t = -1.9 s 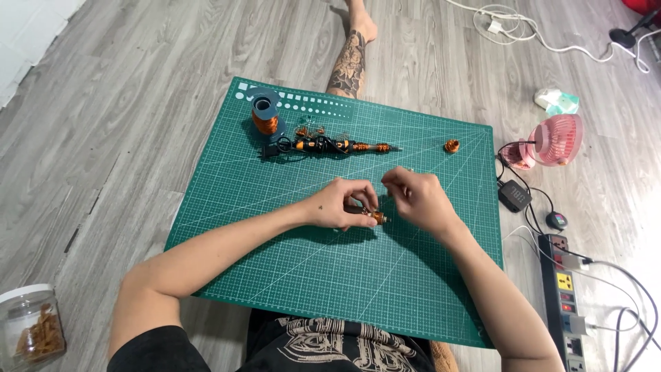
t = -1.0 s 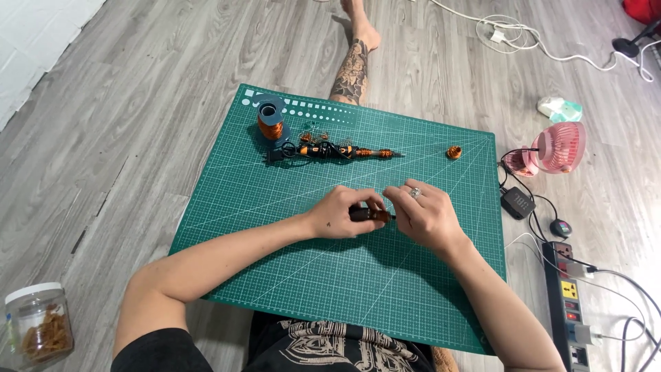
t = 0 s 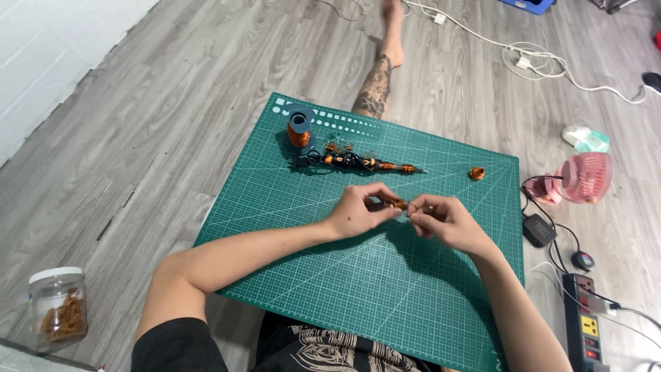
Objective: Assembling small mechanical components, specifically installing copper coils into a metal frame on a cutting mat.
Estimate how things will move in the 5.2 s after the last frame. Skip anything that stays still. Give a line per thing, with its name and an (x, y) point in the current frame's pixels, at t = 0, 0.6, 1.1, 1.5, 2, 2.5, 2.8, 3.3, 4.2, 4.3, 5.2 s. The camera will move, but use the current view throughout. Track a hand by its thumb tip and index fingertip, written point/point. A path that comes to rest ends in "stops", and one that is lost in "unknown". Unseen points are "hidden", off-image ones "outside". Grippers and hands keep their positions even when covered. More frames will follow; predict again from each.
small dark motor rotor with copper windings: (390, 205) (389, 204) (391, 220) (388, 214) (389, 213) (382, 194) (378, 190) (378, 189) (372, 183) stops
small tangle of thin copper wire: hidden hidden hidden hidden (415, 205) (421, 209) (422, 208) (423, 204) (418, 210) (413, 220) (430, 208)
left hand: (399, 210)/(398, 197) (394, 208)/(395, 196) (400, 229)/(400, 215) (400, 222)/(395, 208) (400, 223)/(395, 210) (398, 202)/(389, 193) (395, 195)/(386, 187) (393, 191)/(384, 184) (387, 186)/(379, 180) (386, 185)/(379, 179) (387, 184)/(384, 181)
right hand: (412, 219)/(406, 222) (410, 217)/(403, 218) (409, 214)/(402, 212) (406, 210)/(399, 204) (415, 210)/(411, 197) (426, 217)/(411, 206) (423, 216)/(414, 207) (420, 213)/(415, 200) (424, 205)/(419, 195) (417, 217)/(410, 208) (425, 203)/(428, 194)

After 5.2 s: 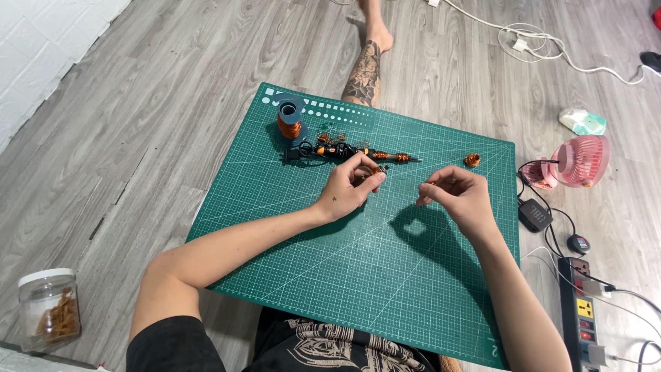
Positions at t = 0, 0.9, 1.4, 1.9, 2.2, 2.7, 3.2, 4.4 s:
small dark motor rotor with copper windings: (369, 173) (362, 165) (356, 159) (326, 122) (306, 101) (281, 86) (267, 79) (269, 83)
left hand: (380, 174)/(378, 171) (373, 164)/(378, 164) (368, 156)/(373, 158) (338, 118)/(346, 119) (319, 97)/(324, 100) (293, 81)/(299, 85) (276, 72)/(281, 77) (279, 77)/(281, 79)
right hand: (419, 192)/(423, 183) (428, 193)/(421, 185) (431, 190)/(421, 180) (446, 170)/(444, 164) (423, 187)/(413, 176) (409, 199)/(394, 200) (408, 202)/(397, 201) (421, 201)/(404, 192)

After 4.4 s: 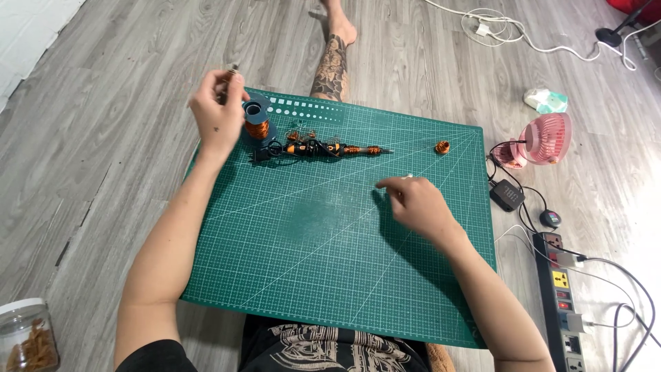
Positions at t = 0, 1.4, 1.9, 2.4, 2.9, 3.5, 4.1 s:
small dark motor rotor with copper windings: (227, 83) (351, 199) (352, 215) (354, 211) (349, 197) stops
small tangle of thin copper wire: hidden (503, 280) (493, 270) (484, 260) (476, 251) (476, 225) (477, 199)
left hand: (238, 76)/(240, 77) (364, 204)/(358, 196) (365, 223)/(363, 210) (365, 221)/(364, 200) (363, 206)/(358, 195) (361, 201)/(359, 192) (365, 207)/(362, 196)
right hand: (393, 192)/(377, 184) (371, 205)/(366, 202) (370, 204)/(372, 202) (372, 194)/(375, 199) (366, 197)/(372, 201) (379, 202)/(372, 199) (371, 194)/(372, 199)

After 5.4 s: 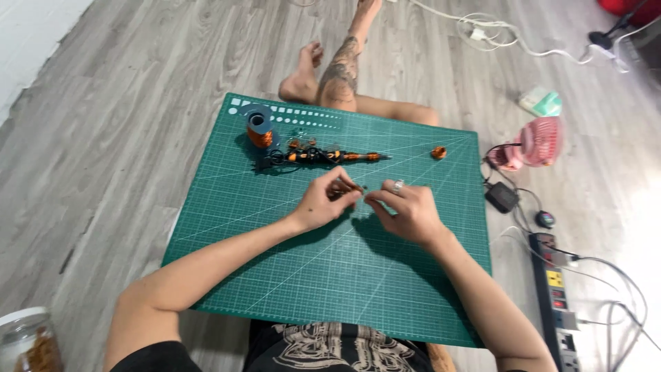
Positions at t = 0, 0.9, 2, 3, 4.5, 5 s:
small dark motor rotor with copper windings: (347, 189) (358, 204) (346, 181) (359, 221) (358, 205) (362, 207)
left hand: (361, 197)/(358, 191) (366, 210)/(365, 202) (353, 182)/(352, 176) (370, 228)/(368, 217) (362, 206)/(364, 195) (367, 217)/(370, 204)

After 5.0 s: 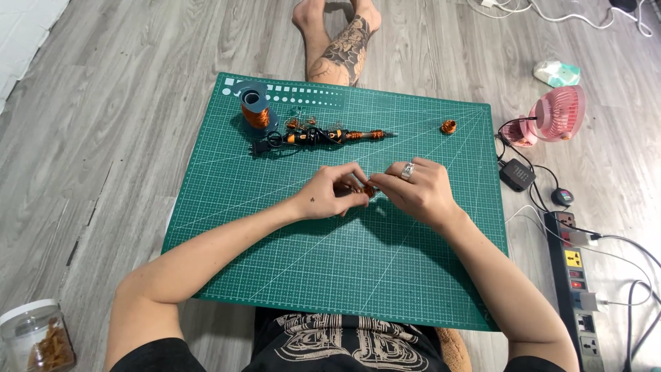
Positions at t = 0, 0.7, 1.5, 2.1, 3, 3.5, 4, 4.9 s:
small dark motor rotor with copper windings: (360, 189) (357, 189) (343, 166) (351, 178) (360, 193) (354, 172) (347, 169) (353, 187)
left hand: (366, 199)/(368, 186) (360, 191)/(364, 180) (352, 170)/(350, 161) (357, 178)/(356, 170) (369, 202)/(369, 190) (356, 174)/(358, 167) (355, 169)/(359, 161) (356, 184)/(360, 186)
right hand: (375, 174)/(377, 180) (376, 180)/(370, 178) (371, 182)/(361, 181) (384, 180)/(366, 177) (376, 177)/(372, 181) (371, 182)/(366, 182) (370, 184)/(360, 183) (371, 184)/(360, 187)

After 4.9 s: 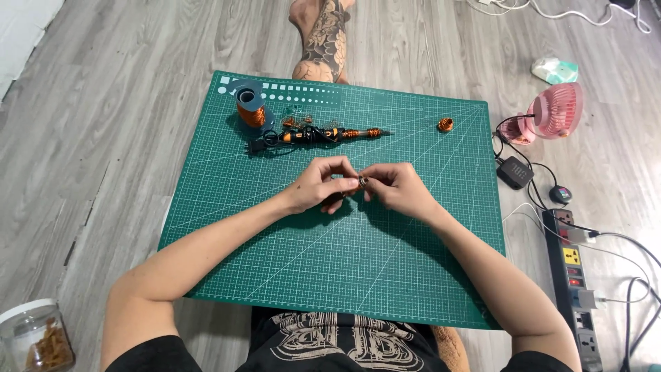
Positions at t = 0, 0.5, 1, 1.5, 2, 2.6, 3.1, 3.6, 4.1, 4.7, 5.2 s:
small dark motor rotor with copper windings: (350, 184) (359, 202) (347, 169) (343, 166) (349, 174) (354, 192) (356, 199) (357, 202) (349, 178) (344, 165) (345, 171)
left hand: (353, 180)/(356, 183) (366, 206)/(360, 178) (358, 177)/(355, 170) (349, 171)/(347, 161) (350, 176)/(348, 168) (358, 203)/(355, 187) (358, 207)/(356, 185) (363, 212)/(364, 190) (365, 185)/(359, 179) (351, 169)/(346, 159) (355, 173)/(348, 165)
right hand: (368, 181)/(356, 184) (371, 172)/(364, 175) (370, 170)/(361, 172) (365, 180)/(359, 179) (364, 182)/(360, 182) (372, 184)/(364, 185) (373, 187)/(362, 189) (372, 180)/(365, 185) (370, 182)/(367, 182) (368, 179)/(360, 168) (360, 179)/(359, 164)

